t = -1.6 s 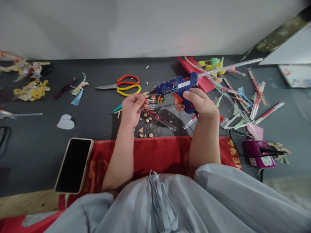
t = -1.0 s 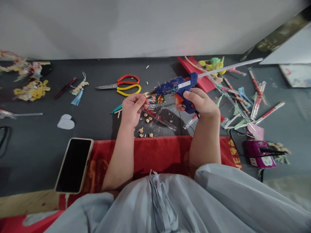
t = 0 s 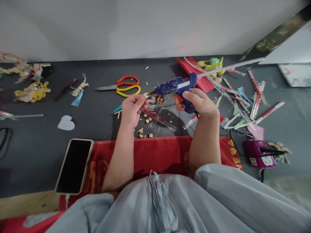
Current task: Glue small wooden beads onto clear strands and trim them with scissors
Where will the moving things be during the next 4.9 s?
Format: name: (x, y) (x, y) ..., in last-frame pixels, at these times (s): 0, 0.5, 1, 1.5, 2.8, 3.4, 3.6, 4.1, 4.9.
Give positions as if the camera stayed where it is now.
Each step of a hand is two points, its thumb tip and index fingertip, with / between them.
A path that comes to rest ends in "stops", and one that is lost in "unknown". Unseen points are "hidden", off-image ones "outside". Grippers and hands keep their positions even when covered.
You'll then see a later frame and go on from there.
blue hot glue gun: (179, 85) (182, 85) (175, 93) (172, 98) (180, 103) stops
small wooden bead: (146, 95) (145, 95) (137, 91) (134, 90) (118, 87) (118, 87) (119, 87) (133, 91) (143, 98)
thin clear strand: hidden hidden hidden hidden hidden hidden hidden (137, 104) (145, 96)
left hand: (146, 96)/(144, 99) (145, 96)/(143, 98) (138, 93)/(137, 95) (135, 91)/(135, 93) (116, 86)/(119, 91) (116, 87)/(121, 90) (116, 87)/(121, 90) (131, 90)/(132, 93) (141, 100)/(140, 102)
right hand: (181, 93)/(179, 104) (184, 92)/(182, 103) (182, 101)/(177, 91) (185, 102)/(178, 94) (132, 118)/(133, 117) (132, 120)/(132, 119) (133, 119)/(133, 118) (143, 101)/(141, 99) (145, 98)/(145, 99)

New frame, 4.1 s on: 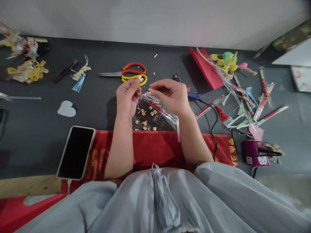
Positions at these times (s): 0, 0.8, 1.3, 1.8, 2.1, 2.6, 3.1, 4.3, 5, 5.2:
small wooden bead: (141, 79) (152, 88) (153, 90) (153, 90) (154, 89) stops
thin clear strand: (144, 94) (155, 85) (155, 86) (155, 86) (155, 85) (155, 85) (156, 85) hidden hidden hidden
left hand: (140, 78)/(140, 82) (151, 89)/(148, 92) (152, 91)/(148, 93) (154, 93)/(149, 94) (154, 92)/(150, 92) (155, 91)/(152, 90) (155, 92)/(152, 90) (157, 92)/(155, 88) stops
right hand: (152, 91)/(149, 89) (154, 89)/(154, 89) (157, 91)/(155, 92) (157, 92)/(156, 94) (158, 91)/(158, 87) (156, 91)/(156, 87) stops

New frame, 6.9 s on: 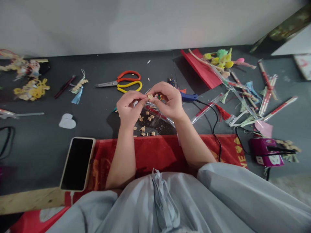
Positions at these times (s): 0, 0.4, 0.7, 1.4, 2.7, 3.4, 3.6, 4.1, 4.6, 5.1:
small wooden bead: (150, 96) (150, 95) (151, 93) (150, 94) (150, 97) (150, 94) (147, 94) (145, 91) (148, 95) (145, 96)
left hand: (152, 101)/(148, 98) (151, 98)/(148, 97) (150, 99)/(150, 95) (150, 97)/(149, 95) (151, 99)/(149, 98) (150, 98)/(149, 95) (149, 96)/(147, 94) (142, 92)/(146, 90) (147, 94)/(149, 95) (145, 93)/(146, 96)
right hand: (149, 99)/(148, 97) (149, 98)/(149, 97) (149, 97)/(149, 93) (148, 98)/(148, 95) (149, 99)/(148, 97) (150, 96)/(149, 94) (152, 94)/(147, 92) (151, 94)/(148, 88) (154, 92)/(152, 97) (183, 73)/(175, 79)

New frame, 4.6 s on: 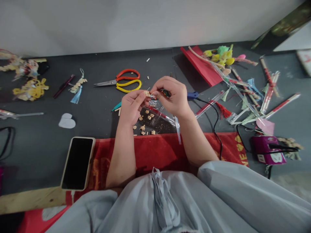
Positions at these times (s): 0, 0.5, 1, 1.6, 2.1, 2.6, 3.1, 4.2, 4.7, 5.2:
left hand: (146, 92)/(148, 93) (144, 91)/(146, 94) (147, 94)/(148, 90) (154, 100)/(151, 93) (151, 97)/(149, 92) stops
right hand: (153, 91)/(152, 95) (182, 70)/(175, 77) (156, 91)/(157, 94) (152, 96)/(151, 95) (151, 96)/(150, 95) (150, 98)/(148, 94) (148, 97)/(147, 95) (148, 100)/(150, 95) (147, 102)/(150, 97) (147, 98)/(148, 94)

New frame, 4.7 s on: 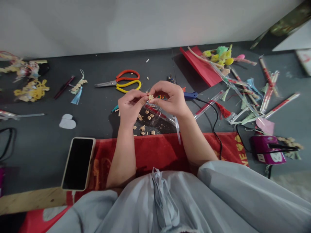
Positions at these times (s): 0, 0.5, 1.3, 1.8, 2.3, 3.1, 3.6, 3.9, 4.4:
left hand: (149, 98)/(147, 97) (149, 97)/(147, 94) (149, 97)/(147, 96) (148, 97)/(147, 97) (149, 97)/(147, 97) (149, 96)/(147, 95) (152, 96)/(148, 92) (149, 94)/(149, 94) (146, 92)/(150, 99)
right hand: (147, 103)/(150, 98) (147, 99)/(148, 94) (147, 99)/(148, 96) (148, 98)/(147, 92) (147, 98)/(148, 93) (150, 94)/(146, 89) (149, 96)/(147, 91) stops

